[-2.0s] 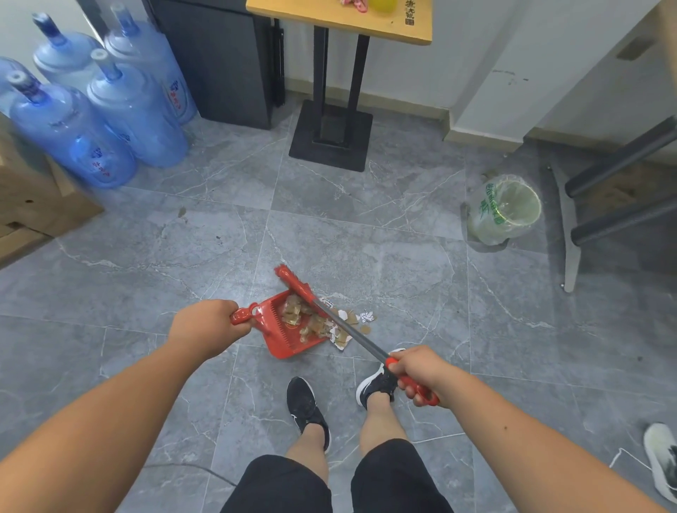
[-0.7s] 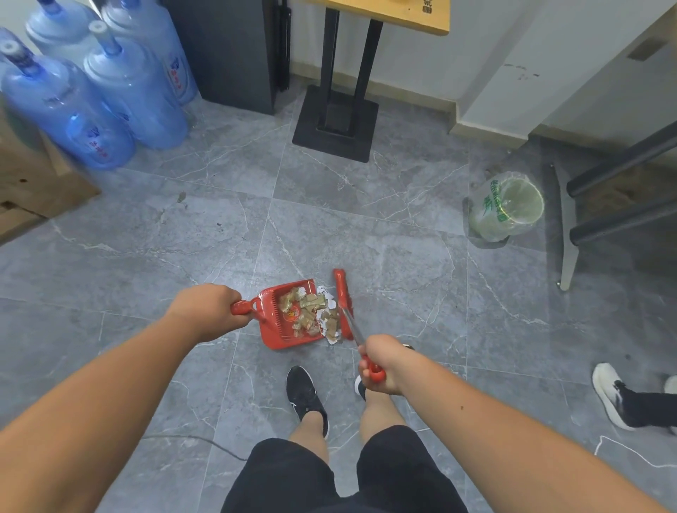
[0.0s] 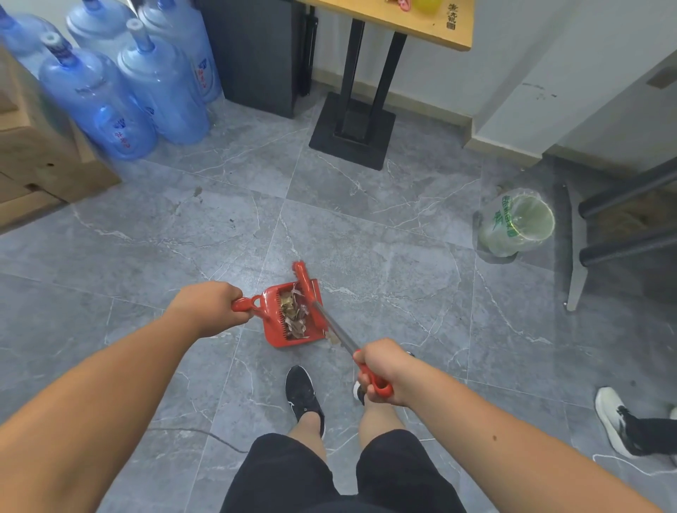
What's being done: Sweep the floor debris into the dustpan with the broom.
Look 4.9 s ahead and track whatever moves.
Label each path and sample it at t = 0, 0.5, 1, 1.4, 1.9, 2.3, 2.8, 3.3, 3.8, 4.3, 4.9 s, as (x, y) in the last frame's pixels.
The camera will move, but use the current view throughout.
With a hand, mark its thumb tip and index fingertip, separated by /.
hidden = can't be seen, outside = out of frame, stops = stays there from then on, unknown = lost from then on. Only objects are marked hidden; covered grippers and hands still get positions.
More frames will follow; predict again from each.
red broom with metal handle: (332, 325) (393, 342) (405, 374) (379, 366) (359, 326) (319, 341) (320, 331) (309, 346) (319, 363) (283, 372) (349, 350)
red long-handled dustpan: (289, 314) (290, 328) (312, 334) (311, 344) (277, 333) (264, 331) (260, 331) (256, 340) (242, 354) (235, 361) (243, 365)
pile of paper and cardboard scraps: (294, 314) (292, 332) (314, 337) (313, 348) (281, 335) (268, 332) (263, 333) (257, 341) (245, 357) (234, 363) (248, 368)
left hand: (251, 308)/(228, 316) (244, 316)/(217, 319) (255, 316)/(233, 323) (257, 326)/(236, 336) (227, 330)/(205, 342) (236, 326)/(216, 336) (240, 323)/(216, 334) (235, 329)/(213, 341) (197, 343)/(172, 353) (190, 349)/(167, 358) (209, 348)/(184, 355)
right hand: (362, 361)/(357, 360) (420, 381)/(417, 384) (410, 414)/(400, 403) (387, 398)/(388, 397) (375, 380)/(368, 378) (341, 385)/(337, 385) (347, 381)/(337, 378) (345, 390)/(340, 392) (338, 416)/(335, 417) (317, 405)/(319, 408) (386, 393)/(386, 398)

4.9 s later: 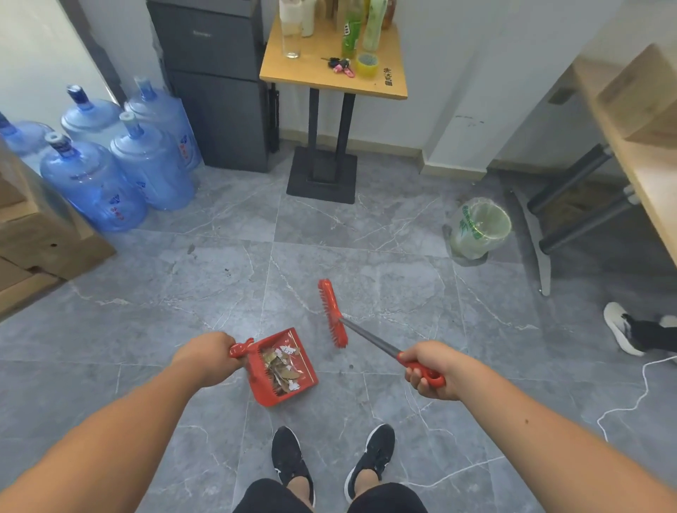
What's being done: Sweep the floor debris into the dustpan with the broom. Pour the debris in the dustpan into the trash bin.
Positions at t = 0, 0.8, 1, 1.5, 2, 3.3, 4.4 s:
red broom with metal handle: (365, 334) (490, 328) (541, 326) (642, 315) (654, 259) (658, 171) (651, 180)
red long-handled dustpan: (278, 367) (415, 320) (467, 306) (571, 275) (604, 196) (623, 131) (624, 136)
pile of paper and cardboard scraps: (282, 369) (375, 317) (407, 300) (478, 268) (514, 214) (534, 170) (537, 187)
left hand: (247, 357)/(226, 366) (378, 300)/(358, 311) (432, 284)/(410, 295) (532, 242)/(512, 256) (575, 160)/(553, 171) (603, 134)/(586, 129) (602, 143)/(596, 147)
right hand: (402, 362)/(403, 366) (511, 358)/(516, 360) (563, 356)/(568, 358) (652, 357)/(662, 356) (671, 297)/(674, 294) (670, 210)/(670, 205) (661, 219)/(651, 214)

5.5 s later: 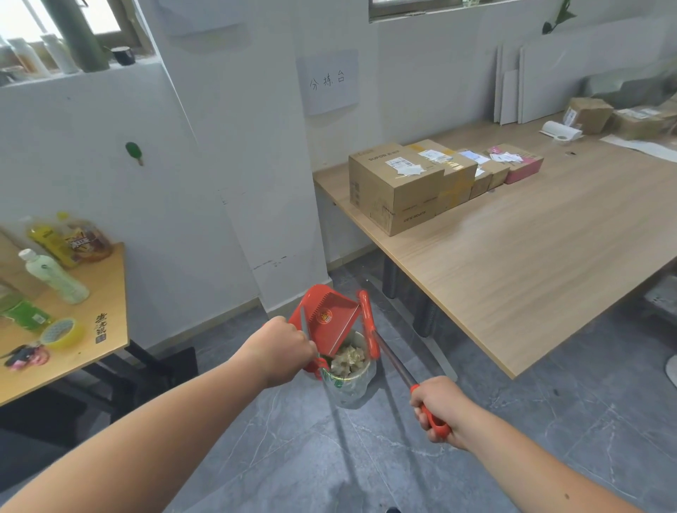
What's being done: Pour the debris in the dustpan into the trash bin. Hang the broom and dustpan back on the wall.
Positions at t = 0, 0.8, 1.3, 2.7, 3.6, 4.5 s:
red broom with metal handle: (390, 355) (395, 353) (397, 346) (276, 276) (80, 235) (152, 197)
red long-handled dustpan: (322, 323) (331, 329) (334, 335) (302, 363) (142, 315) (188, 250)
left hand: (299, 348)/(295, 350) (305, 339)/(301, 339) (317, 330)/(305, 326) (225, 244)/(203, 250) (91, 211)/(77, 212) (154, 196)/(146, 199)
right hand: (422, 410)/(415, 402) (423, 393)/(420, 384) (424, 378)/(420, 372) (230, 203)/(243, 212) (2, 132)/(19, 156) (115, 145)/(122, 157)

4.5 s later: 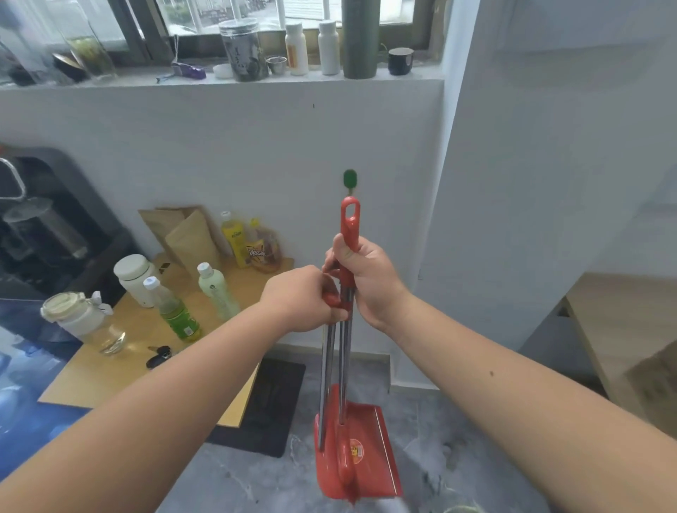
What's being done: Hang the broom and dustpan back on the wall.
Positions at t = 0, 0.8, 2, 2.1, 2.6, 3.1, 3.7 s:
red broom with metal handle: (346, 349) (322, 258) (340, 257) (341, 254) (339, 250) (341, 249) (342, 255)
red long-handled dustpan: (355, 447) (332, 330) (337, 305) (338, 302) (338, 294) stops
left hand: (347, 310)/(335, 305) (341, 247)/(328, 255) (345, 245)/(336, 255) (345, 247)/(337, 256) (350, 246)/(341, 254) (352, 250)/(345, 254) (347, 250)/(344, 249)
right hand: (334, 237)/(335, 259) (314, 183)/(320, 201) (342, 204)/(342, 207) (343, 205)/(341, 209) (342, 211)/(341, 211) (343, 212)/(341, 214) (350, 222)/(355, 223)

